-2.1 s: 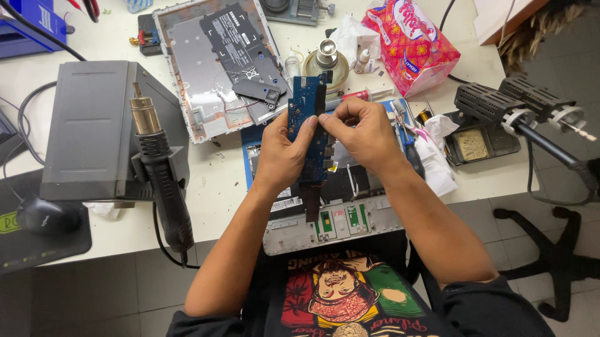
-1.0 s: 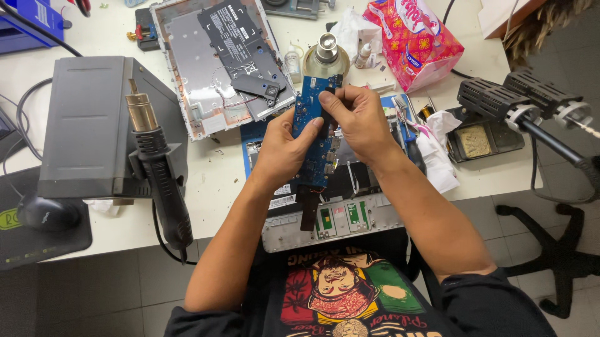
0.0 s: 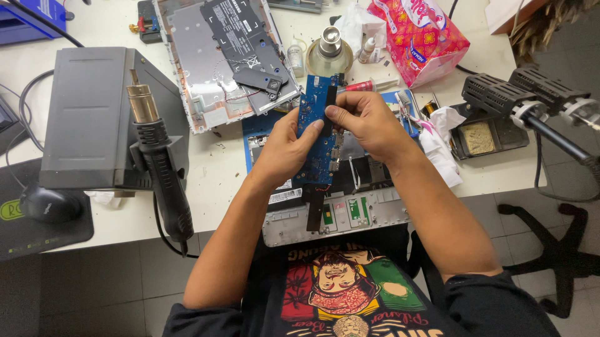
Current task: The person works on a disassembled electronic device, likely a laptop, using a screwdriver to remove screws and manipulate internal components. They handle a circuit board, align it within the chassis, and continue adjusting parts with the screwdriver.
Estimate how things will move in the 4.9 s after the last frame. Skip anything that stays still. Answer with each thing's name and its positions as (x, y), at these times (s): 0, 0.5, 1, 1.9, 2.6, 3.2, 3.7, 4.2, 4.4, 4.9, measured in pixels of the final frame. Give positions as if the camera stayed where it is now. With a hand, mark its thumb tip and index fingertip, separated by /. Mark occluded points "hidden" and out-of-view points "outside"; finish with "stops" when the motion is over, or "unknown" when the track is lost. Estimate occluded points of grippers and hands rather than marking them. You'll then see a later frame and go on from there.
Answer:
blue laptop circuit board: (319, 139) (320, 138) (335, 112) (348, 121) (339, 147) (339, 155) (332, 155) (313, 159) (313, 160) (321, 156)
left hand: (323, 119)/(330, 114) (323, 122)/(327, 114) (332, 122)/(326, 112) (328, 131)/(329, 131) (331, 154)/(331, 151) (339, 177)/(334, 145) (334, 174)/(333, 133) (316, 177)/(316, 128) (316, 180)/(317, 130) (324, 176)/(326, 123)
right hand: (325, 105)/(327, 116) (321, 114)/(327, 117) (343, 89)/(354, 94) (390, 117)/(390, 95) (380, 156)/(389, 139) (382, 166)/(385, 142) (386, 161)/(384, 133) (379, 139)/(378, 121) (374, 137)/(377, 122) (368, 128)/(370, 125)

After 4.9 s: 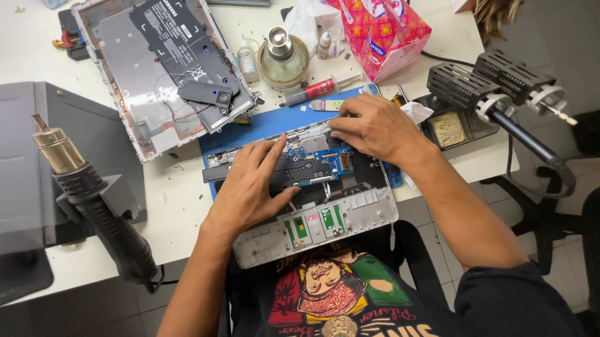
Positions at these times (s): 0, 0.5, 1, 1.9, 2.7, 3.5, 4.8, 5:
blue laptop circuit board: (286, 169) (291, 164) (295, 153) (307, 150) (308, 151) (311, 148) stops
left hand: (293, 189)/(286, 134) (297, 183)/(290, 131) (307, 173)/(295, 120) (319, 171)/(306, 122) (317, 171)/(307, 141) stops
right hand: (334, 131)/(336, 127) (333, 135)/(331, 136) (329, 126)/(332, 128) (329, 124)/(333, 127) (330, 129)/(334, 129) (338, 175)/(351, 158) (356, 169)/(361, 162) (374, 157)/(382, 152)

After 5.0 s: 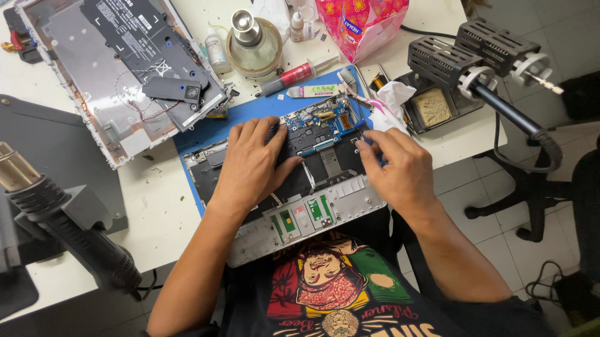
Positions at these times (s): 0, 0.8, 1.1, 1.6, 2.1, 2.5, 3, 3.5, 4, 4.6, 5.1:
metal tweezers: hidden hidden hidden (364, 97) (364, 97) (364, 97) (364, 97) (367, 100) (366, 104) (346, 162) (325, 161)
right hand: (357, 143)/(365, 136) (376, 143)/(381, 134) (368, 145)/(373, 126) (379, 141)/(385, 127) (368, 129)/(373, 126) (368, 127)/(371, 128) (369, 125)/(373, 126) (368, 122)/(371, 124) (371, 122)/(375, 123) (351, 151)/(344, 155) (331, 167)/(328, 157)

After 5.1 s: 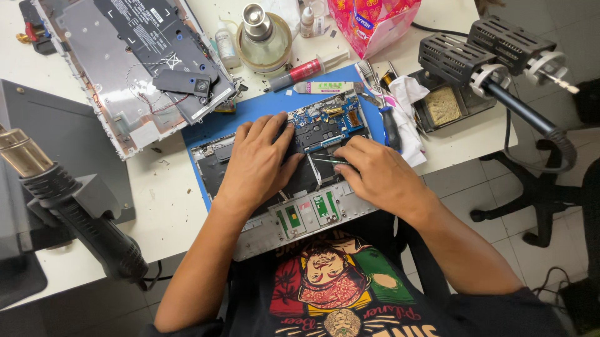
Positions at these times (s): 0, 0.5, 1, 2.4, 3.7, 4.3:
blue laptop circuit board: (298, 134) (298, 135) (298, 135) (301, 134) (286, 140) (282, 144)
metal tweezers: (333, 159) (327, 158) (330, 159) (356, 134) (302, 165) (287, 171)
left hand: (299, 156)/(293, 127) (300, 156)/(294, 128) (301, 152)/(293, 128) (305, 154)/(301, 127) (282, 172)/(275, 154) (262, 176)/(254, 155)
right hand: (339, 165)/(335, 155) (330, 160)/(331, 157) (337, 164)/(337, 158) (356, 135)/(351, 116) (319, 162)/(295, 147) (298, 162)/(281, 152)

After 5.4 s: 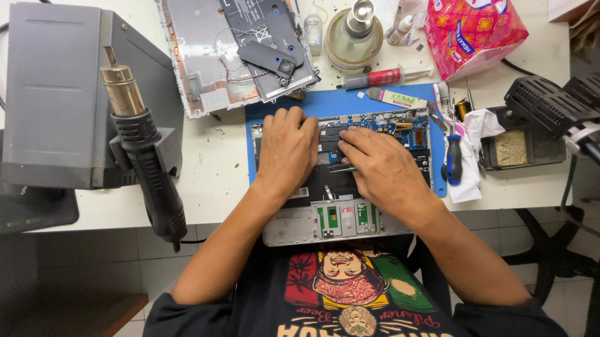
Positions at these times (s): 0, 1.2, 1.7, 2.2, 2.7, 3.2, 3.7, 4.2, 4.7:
left hand: (317, 128)/(314, 125) (320, 125)/(320, 128) (322, 125)/(318, 130) (323, 123)/(317, 130) (323, 123)/(317, 128) (323, 130)/(326, 130) (326, 144)/(325, 126) (318, 150)/(313, 130) (319, 152)/(314, 130)
right hand: (353, 163)/(340, 146) (351, 159)/(340, 146) (348, 160)/(340, 148) (346, 161)/(339, 149) (345, 161)/(339, 148) (345, 161)/(339, 148) (348, 160)/(339, 144) (339, 153)/(331, 136) (345, 152)/(334, 134)

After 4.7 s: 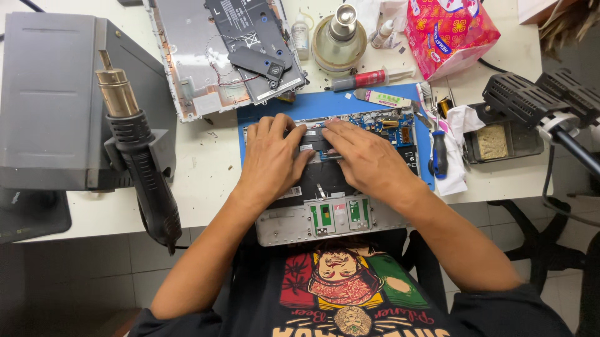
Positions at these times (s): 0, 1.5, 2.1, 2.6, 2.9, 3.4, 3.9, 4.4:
metal tweezers: (335, 157) (365, 150) (365, 150) (364, 150) (363, 150) (348, 171) (346, 171) (351, 179)
left hand: (310, 152)/(304, 131) (339, 161)/(330, 169) (325, 166)/(318, 170) (322, 175)/(320, 178) (331, 191)/(327, 192) (322, 167)/(319, 151) (321, 174)/(312, 149) (315, 172)/(311, 149)
right hand: (334, 151)/(323, 134) (356, 143)/(343, 134) (357, 142)/(342, 134) (356, 142)/(342, 134) (353, 144)/(341, 135) (350, 161)/(340, 150) stops

